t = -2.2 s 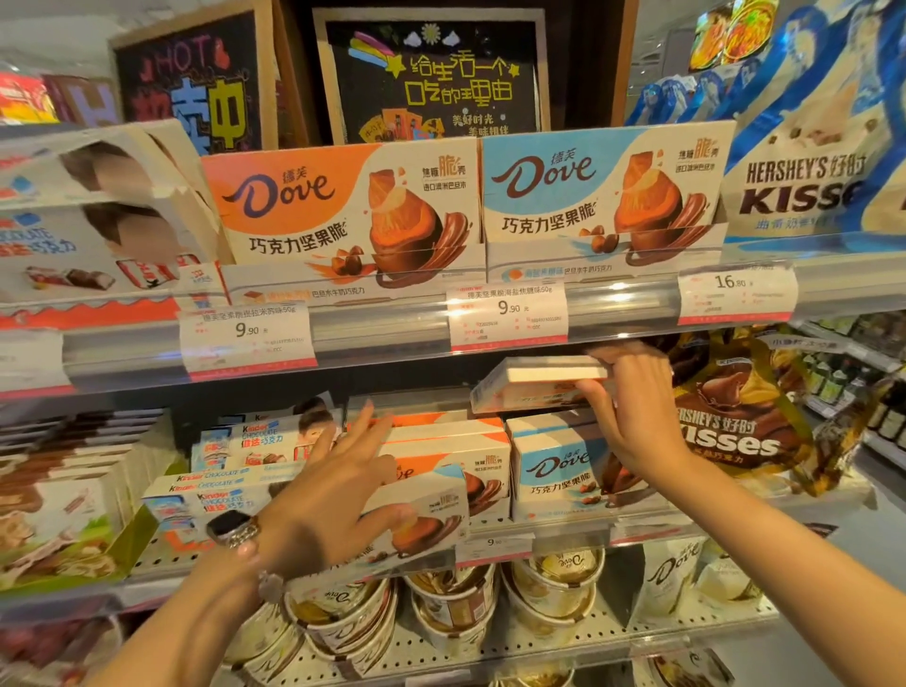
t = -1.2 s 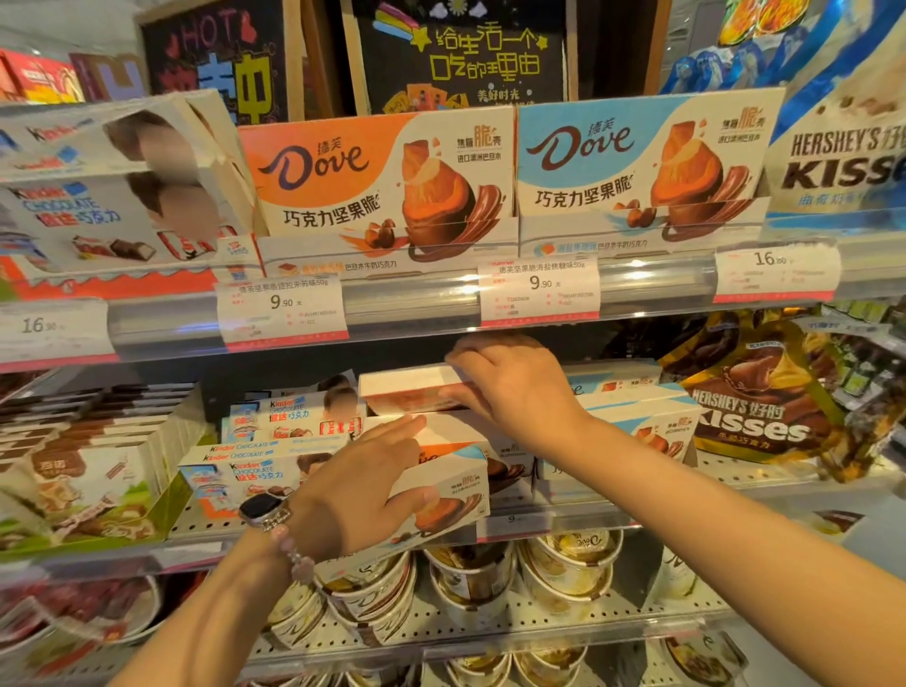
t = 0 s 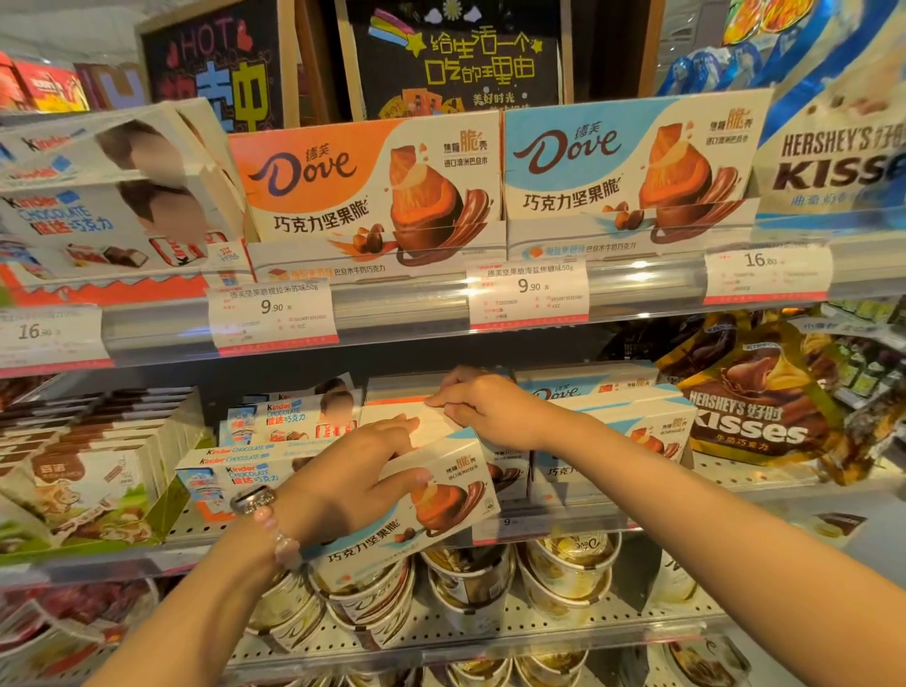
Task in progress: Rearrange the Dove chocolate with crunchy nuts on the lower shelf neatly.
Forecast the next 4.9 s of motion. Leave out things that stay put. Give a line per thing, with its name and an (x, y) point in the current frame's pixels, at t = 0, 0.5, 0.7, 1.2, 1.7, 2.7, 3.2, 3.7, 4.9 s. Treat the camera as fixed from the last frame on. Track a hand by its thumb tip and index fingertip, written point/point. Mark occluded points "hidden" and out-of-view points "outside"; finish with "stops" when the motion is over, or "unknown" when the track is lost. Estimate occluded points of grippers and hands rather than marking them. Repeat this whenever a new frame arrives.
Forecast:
blue Dove chocolate box: (405, 507) (464, 494) (524, 473) (569, 444) (614, 387) (600, 371) (607, 369) (577, 385) (615, 380)
left hand: (435, 470)/(426, 471) (492, 459)/(484, 451) (494, 501)/(476, 441) (540, 469)/(538, 427) (564, 437)/(555, 393) (555, 446)/(522, 377) (554, 434)/(525, 384) (544, 443)/(526, 380) (500, 449)/(489, 390)
right hand: (444, 404)/(426, 398) (507, 460)/(481, 402) (578, 444)/(556, 392) (597, 449)/(559, 391) (690, 394)/(673, 350) (639, 372)/(614, 332) (650, 373)/(623, 336) (612, 396)/(589, 385) (454, 383)/(459, 379)

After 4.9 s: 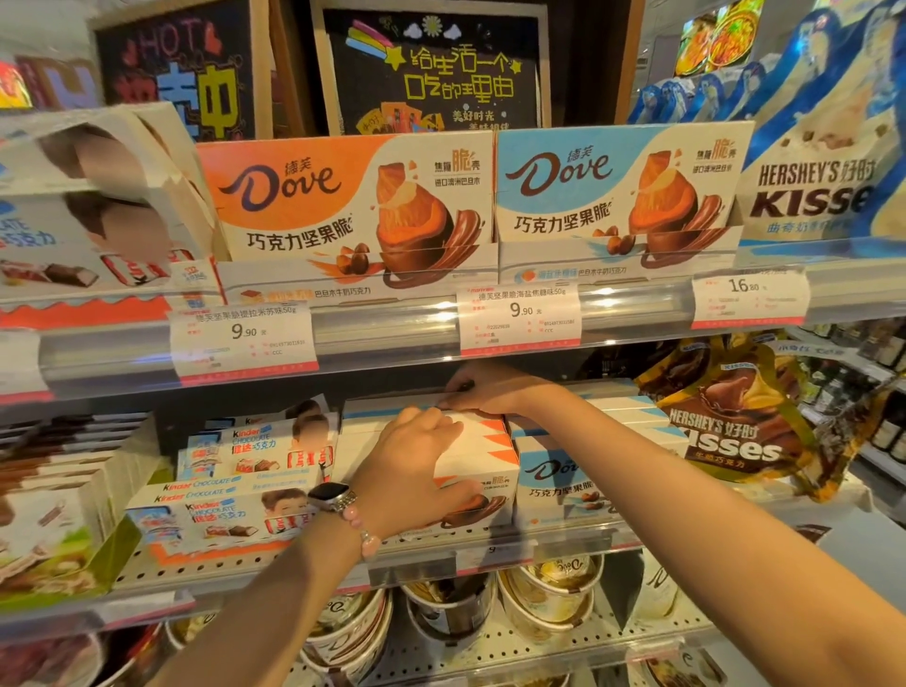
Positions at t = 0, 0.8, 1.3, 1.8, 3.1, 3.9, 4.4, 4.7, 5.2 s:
blue Dove chocolate box: (418, 404) (463, 381) (580, 391) (602, 390) (572, 432) (555, 435) stops
left hand: (487, 474)/(474, 412) (486, 478)/(473, 417) (545, 477)/(534, 427) (547, 477)/(546, 448) (540, 459)/(539, 414) (450, 482)/(452, 405) (472, 481)/(473, 416) (467, 485)/(452, 400) (405, 440)/(378, 411)
right hand: (436, 404)/(440, 399) (528, 383)/(532, 380) (677, 403)/(659, 374) (714, 399)/(687, 376) (617, 428)/(603, 419) (568, 468)/(537, 382) (560, 471)/(529, 394) (570, 461)/(551, 378) (647, 420)/(646, 394)

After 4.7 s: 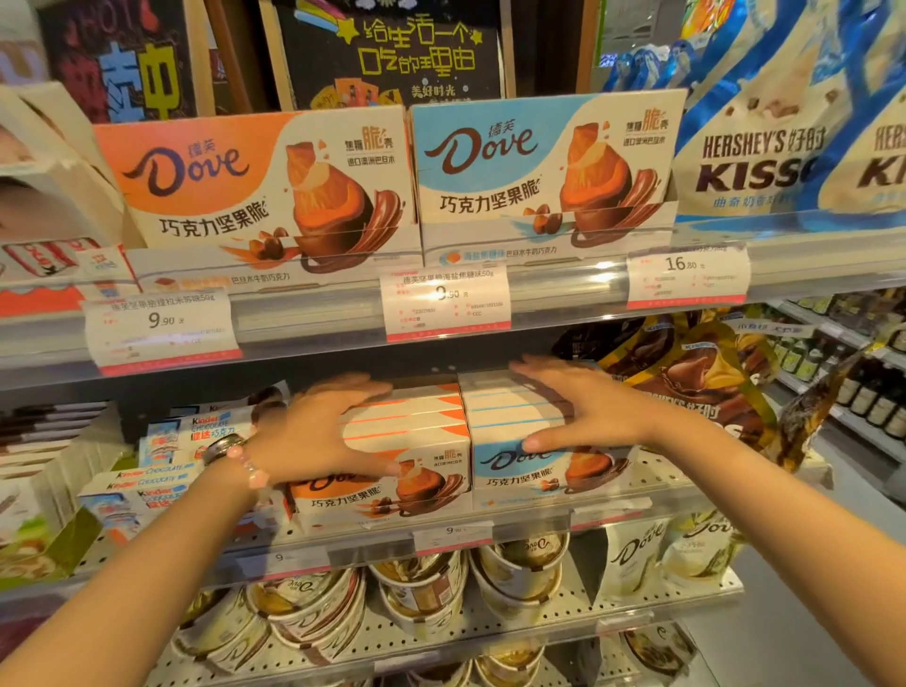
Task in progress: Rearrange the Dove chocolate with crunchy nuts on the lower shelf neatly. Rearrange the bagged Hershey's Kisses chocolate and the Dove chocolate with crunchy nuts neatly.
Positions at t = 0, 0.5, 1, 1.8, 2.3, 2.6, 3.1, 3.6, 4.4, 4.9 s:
brown Hershey's Kisses bag: (701, 385) (701, 385) (701, 385) (701, 385) (706, 402) (695, 401) (675, 402) (664, 410) (699, 410) (696, 413)
brown Hershey's Kisses bag: (807, 415) (807, 415) (807, 415) (807, 415) (815, 416) (801, 410) (782, 406) (782, 413) (790, 415) (795, 418)
left hand: (407, 469)/(405, 385) (358, 425)/(335, 396) (360, 427)/(351, 411) (689, 373)/(683, 338) (719, 369)/(702, 350) (713, 363)/(692, 359) (710, 385)/(689, 365) (688, 404)/(647, 382) (705, 388)/(697, 360) (880, 283)/(884, 265)
right hand: (517, 444)/(509, 361) (605, 401)/(608, 375) (604, 401)/(604, 378) outside (823, 393)/(808, 354) (806, 387)/(804, 381) (789, 389)/(800, 386) (794, 403)/(792, 396) (842, 405)/(826, 369) outside

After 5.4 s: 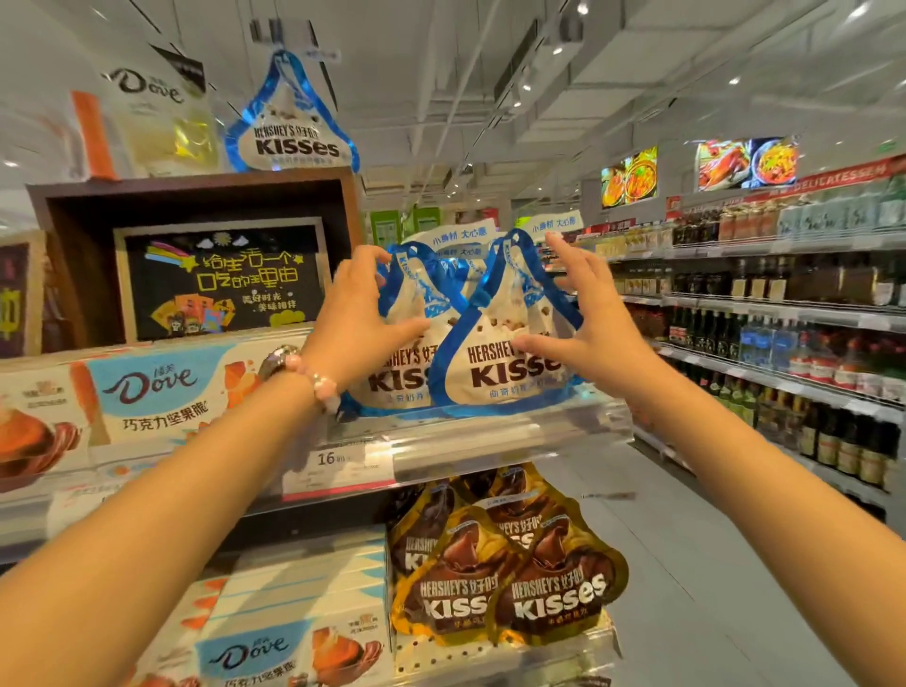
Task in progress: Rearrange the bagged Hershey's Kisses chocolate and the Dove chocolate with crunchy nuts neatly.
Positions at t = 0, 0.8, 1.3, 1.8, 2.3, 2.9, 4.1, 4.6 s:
blue Hershey's Kisses bag: (405, 340) (391, 348) (374, 336) stops
left hand: (430, 319)/(394, 257) (411, 286)/(413, 295) (339, 282)/(333, 283) (170, 378)/(184, 362) (144, 374)/(169, 357) (131, 390)/(172, 361) outside outside
right hand: (512, 340)/(543, 231) (499, 333)/(516, 245) (462, 326)/(462, 281) (232, 361)/(252, 298) (264, 367)/(267, 348) (256, 371)/(266, 357) outside/(90, 359) (20, 395)/(90, 368)

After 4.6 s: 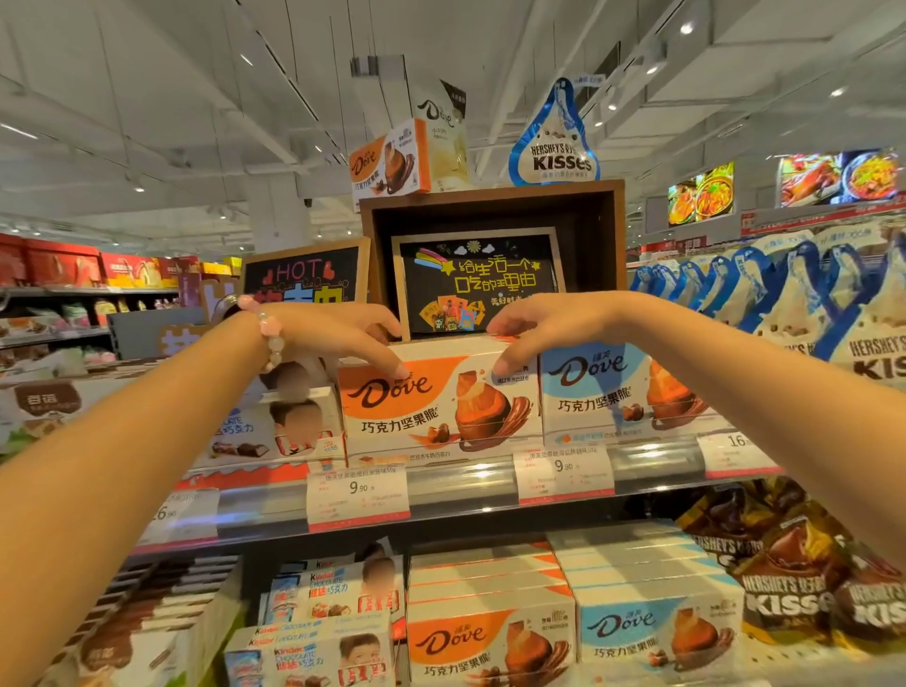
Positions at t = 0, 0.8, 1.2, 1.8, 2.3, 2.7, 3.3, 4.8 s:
white Kinder chocolate box: (280, 380) (280, 380) (280, 380) (280, 380) (280, 380) (239, 378) (246, 377) (239, 379)
left hand: (413, 377)/(401, 345) (414, 374)/(403, 332) (407, 367)/(403, 333) (404, 327)/(389, 328) (239, 382)/(246, 357) (210, 387)/(227, 362) (216, 365)/(247, 347) (197, 445)/(235, 357)
right hand: (493, 368)/(494, 350) (491, 370)/(487, 330) (493, 370)/(488, 352) (489, 371)/(480, 346) (273, 346)/(275, 316) (267, 375)/(272, 357) (275, 352)/(290, 344) (254, 353)/(280, 363)

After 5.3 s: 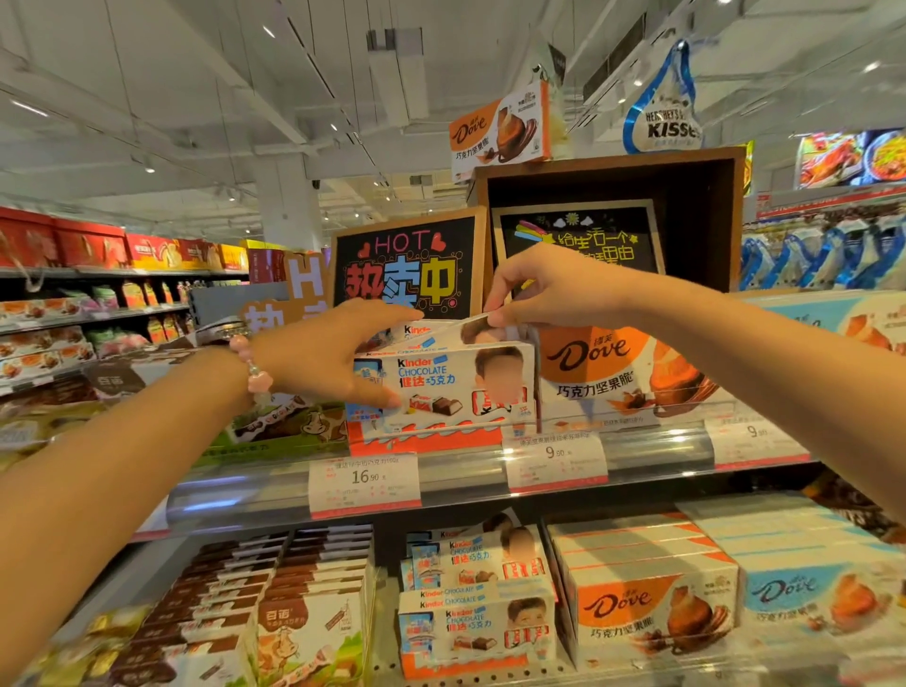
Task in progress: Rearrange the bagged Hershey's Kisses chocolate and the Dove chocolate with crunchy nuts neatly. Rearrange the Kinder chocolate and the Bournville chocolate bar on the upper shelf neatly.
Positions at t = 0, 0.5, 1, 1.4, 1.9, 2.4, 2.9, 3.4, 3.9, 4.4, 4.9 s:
left hand: (407, 399)/(424, 308) (407, 340)/(404, 323) (390, 318)/(381, 329) (394, 342)/(411, 323) (406, 327)/(416, 325) (389, 300)/(391, 309) (388, 336)/(406, 324) (409, 337)/(400, 358) (406, 389)/(421, 349) (371, 385)/(391, 355) (284, 370)/(307, 308)
right hand: (485, 320)/(488, 318) (470, 325)/(484, 322) (472, 307)/(485, 307) (490, 327)/(491, 339) (481, 324)/(475, 332) (481, 315)/(474, 307) (493, 314)/(483, 311) (482, 335)/(505, 349) (477, 379)/(469, 356) (468, 370)/(454, 353) (380, 329)/(365, 306)

